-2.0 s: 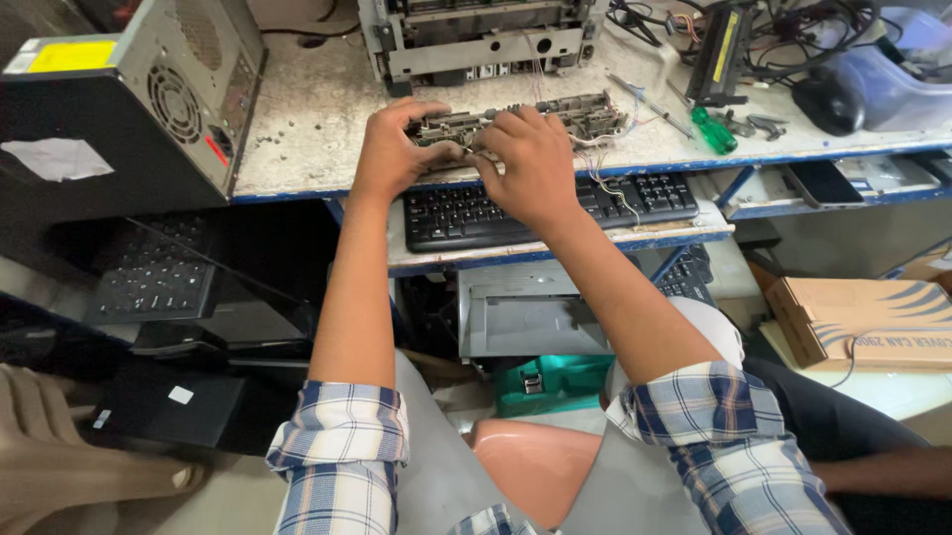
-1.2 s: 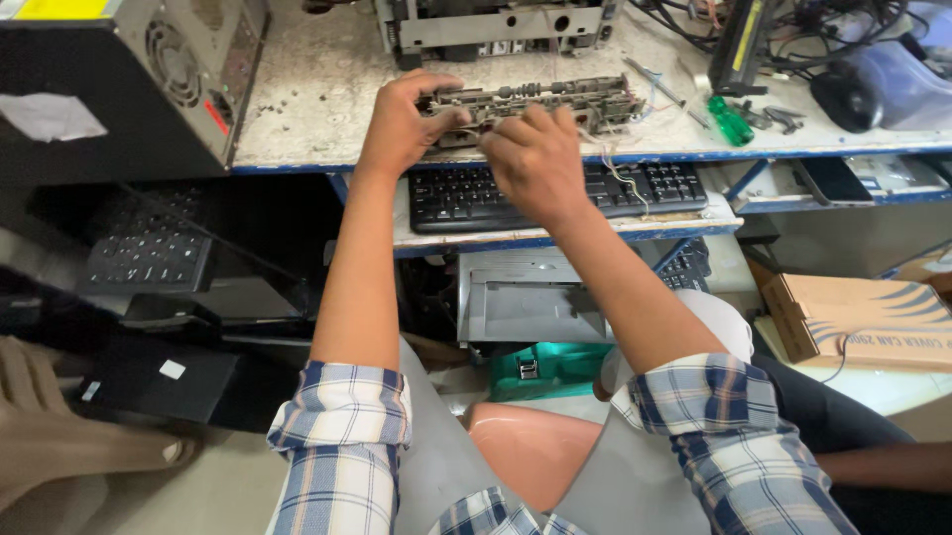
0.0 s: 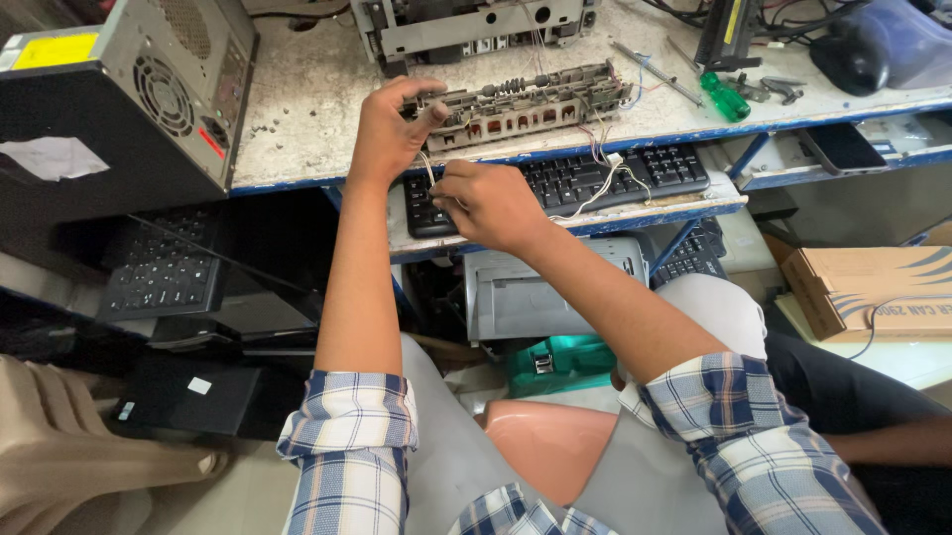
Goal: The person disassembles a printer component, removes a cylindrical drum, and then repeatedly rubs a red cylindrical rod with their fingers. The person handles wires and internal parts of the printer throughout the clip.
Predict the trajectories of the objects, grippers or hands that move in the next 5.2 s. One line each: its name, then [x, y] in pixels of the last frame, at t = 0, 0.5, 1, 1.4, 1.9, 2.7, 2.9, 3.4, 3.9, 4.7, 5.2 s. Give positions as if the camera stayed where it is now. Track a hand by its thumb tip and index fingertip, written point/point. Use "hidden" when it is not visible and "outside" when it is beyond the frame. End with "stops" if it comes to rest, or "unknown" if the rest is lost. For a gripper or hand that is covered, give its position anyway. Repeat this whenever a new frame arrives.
printer fuser assembly frame: [513, 110] [523, 105] [509, 116] [518, 117] [547, 122] [541, 118] [511, 93] [450, 81] [470, 81] [499, 86] [488, 89]
gray cylindrical drum: hidden hidden hidden hidden [541, 111] [510, 102] [483, 85] [434, 102] [449, 85] [483, 99] [483, 97]
red cylindrical rod: hidden hidden hidden hidden hidden [528, 110] [500, 85] [445, 99] hidden hidden hidden
white wires with connector: [598, 193] [608, 187] [583, 208] [599, 200] [623, 204] [594, 203] [608, 186] [608, 189] [717, 175] [725, 169] [747, 162]
left hand: [455, 111]/[442, 90] [407, 76]/[429, 80] [389, 70]/[409, 88] [414, 94]/[423, 93] [436, 104]/[449, 99] [417, 89]/[441, 86] [394, 80]/[439, 78] [392, 74]/[412, 82] [415, 54]/[420, 71] [446, 102]/[408, 142] [550, 138]/[520, 53]
right hand: [442, 204]/[439, 198] [443, 188]/[456, 161] [440, 171]/[491, 129] [448, 167]/[502, 142] [467, 153]/[511, 152] [445, 211]/[477, 147] [470, 202]/[489, 109] [533, 133]/[499, 110] [533, 152]/[537, 76] [571, 131]/[583, 69] [580, 142]/[597, 59]

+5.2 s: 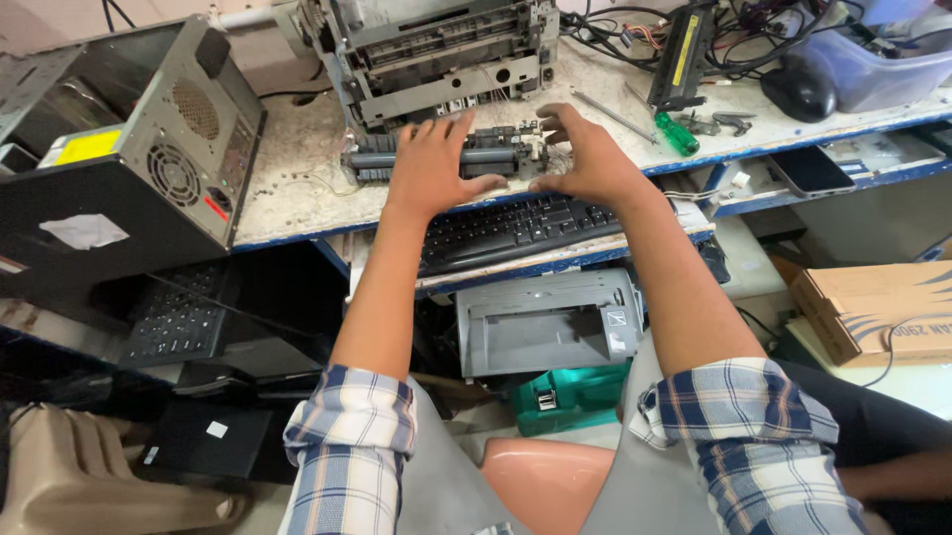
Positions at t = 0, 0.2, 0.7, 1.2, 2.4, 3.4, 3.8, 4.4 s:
printer fuser assembly frame: [446, 150] [442, 153] [448, 152] [440, 155] [446, 156] [467, 152] [463, 159] [473, 155]
gray cylindrical drum: [443, 158] [440, 163] [444, 172] [439, 171] [446, 163] [470, 142] stops
white wires with connector: [692, 195] [692, 195] [580, 151] hidden [554, 138] hidden hidden hidden
left hand: [507, 187]/[472, 117] [501, 192]/[459, 138] [506, 199]/[456, 139] [503, 199]/[452, 138] [417, 121]/[388, 107] [386, 166]/[377, 137] [387, 167]/[379, 143] [392, 166]/[385, 143]
right hand: [536, 188]/[541, 115] [543, 188]/[557, 125] [550, 158]/[545, 131] [548, 167]/[536, 155] [529, 158]/[557, 134] [566, 155]/[576, 116] [563, 158]/[579, 121] [567, 153]/[583, 126]

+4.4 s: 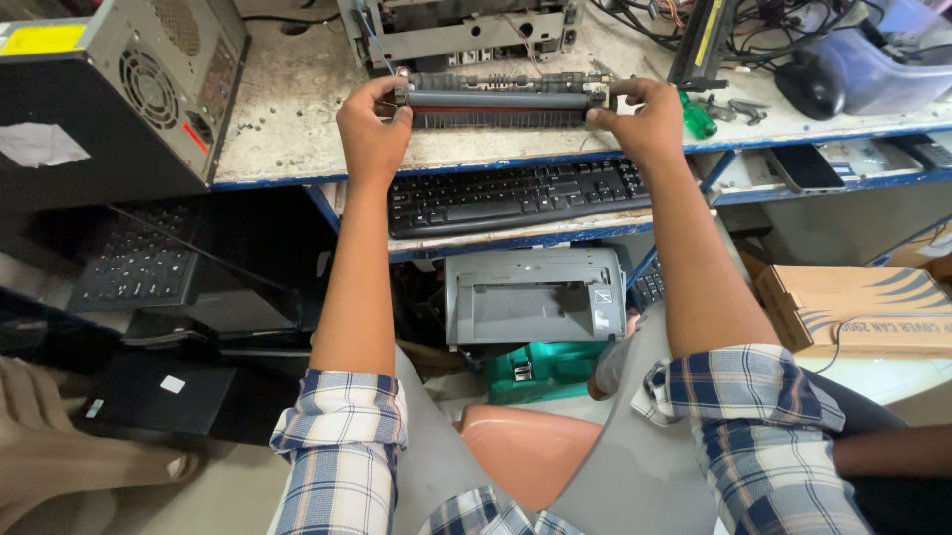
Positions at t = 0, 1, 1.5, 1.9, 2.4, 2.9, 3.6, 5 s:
gray cylindrical drum: [497, 100] [499, 106] [496, 109] [495, 115] [482, 122] [474, 111] [464, 122] [477, 99]
left hand: [407, 108]/[402, 81] [407, 113]/[407, 88] [408, 115]/[407, 86] [406, 121]/[407, 94] [390, 119]/[392, 96] [373, 100]/[355, 52] [365, 100]/[325, 47] outside
right hand: [592, 120]/[610, 94] [596, 132]/[640, 89] [592, 136]/[641, 89] [594, 143]/[633, 97] [588, 151]/[632, 95] [579, 136]/[613, 80] [575, 152]/[558, 129] [551, 137]/[565, 115]

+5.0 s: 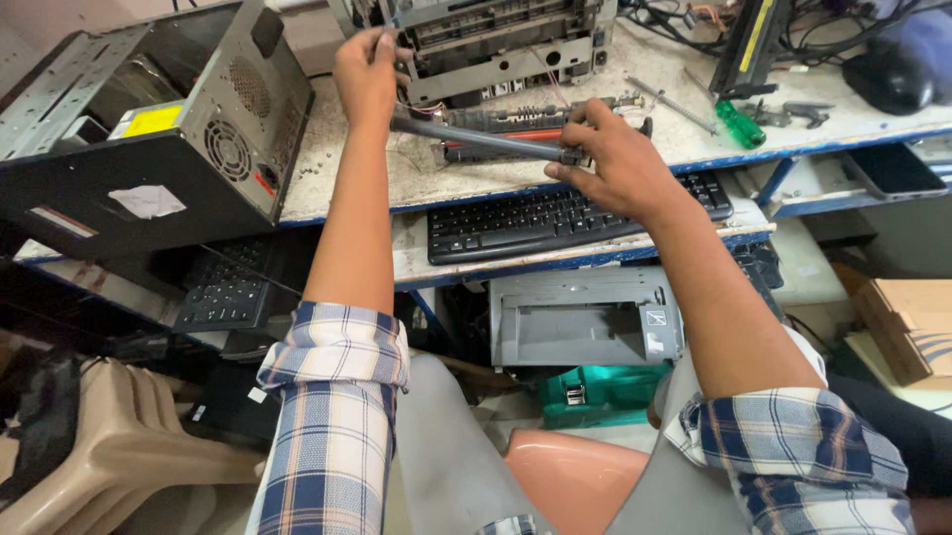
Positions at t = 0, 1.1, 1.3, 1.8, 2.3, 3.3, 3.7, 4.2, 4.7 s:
printer fuser assembly frame: [528, 125] [528, 125] [528, 125] [517, 132] [510, 131] [505, 139] [503, 129] stops
gray cylindrical drum: [483, 140] [468, 171] stops
red cylindrical rod: [524, 135] [524, 135] [524, 135] [517, 141] [515, 140] [517, 135] [505, 117] [483, 156] [474, 155]
white wires with connector: [632, 104] [633, 181] [633, 194] stops
left hand: [386, 36]/[395, 33] [381, 106]/[339, 70] [430, 134]/[428, 111] [453, 154]/[424, 121] [450, 153]/[418, 136] [454, 159]/[416, 143] [447, 141]/[403, 130] [397, 123]/[392, 136] [383, 112]/[382, 128]
right hand: [548, 173]/[563, 150] [543, 190]/[560, 151] [611, 111]/[631, 102] [619, 132]/[629, 122] [614, 125]/[641, 139] [613, 134]/[628, 112] [608, 109]/[618, 83] [558, 189]/[559, 159] [522, 180]/[540, 168]

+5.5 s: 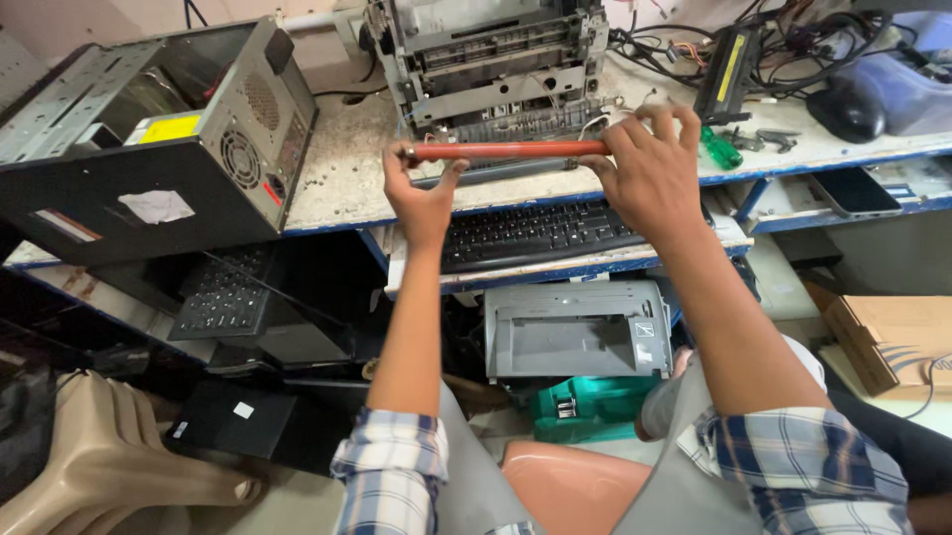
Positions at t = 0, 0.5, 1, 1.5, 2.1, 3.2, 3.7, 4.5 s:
red cylindrical rod: [509, 149] [504, 187] [504, 193] [503, 192] [511, 193] [518, 196] [522, 188] [520, 186]
left hand: [468, 157]/[423, 149] [467, 193]/[471, 172] [470, 197]/[476, 180] [469, 198]/[475, 185] [476, 192]/[479, 182] [511, 203]/[515, 197] [512, 190]/[519, 192] [517, 187]/[529, 182]
right hand: [585, 157]/[608, 147] [574, 204]/[588, 181] [573, 211]/[595, 203] [568, 214]/[579, 196] [564, 231]/[575, 211] [533, 210]/[551, 212] [542, 200]/[550, 197] [554, 208]/[555, 223]

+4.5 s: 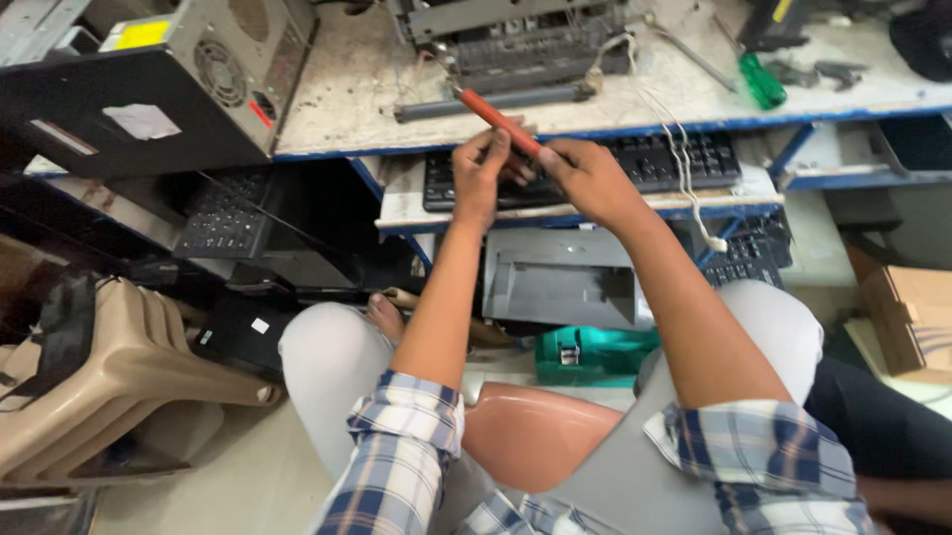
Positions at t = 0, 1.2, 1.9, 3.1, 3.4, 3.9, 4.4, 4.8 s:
red cylindrical rod: [509, 129] [474, 111] [480, 108] [485, 113] stops
left hand: [503, 130]/[522, 124] [470, 112]/[475, 85] [494, 126]/[491, 100] stops
right hand: [542, 156]/[545, 173] [506, 121]/[526, 103] [494, 116]/[512, 74] [502, 115]/[489, 61] [501, 114]/[489, 64] [494, 119]/[482, 80] [497, 123]/[473, 81] [505, 122]/[497, 78]

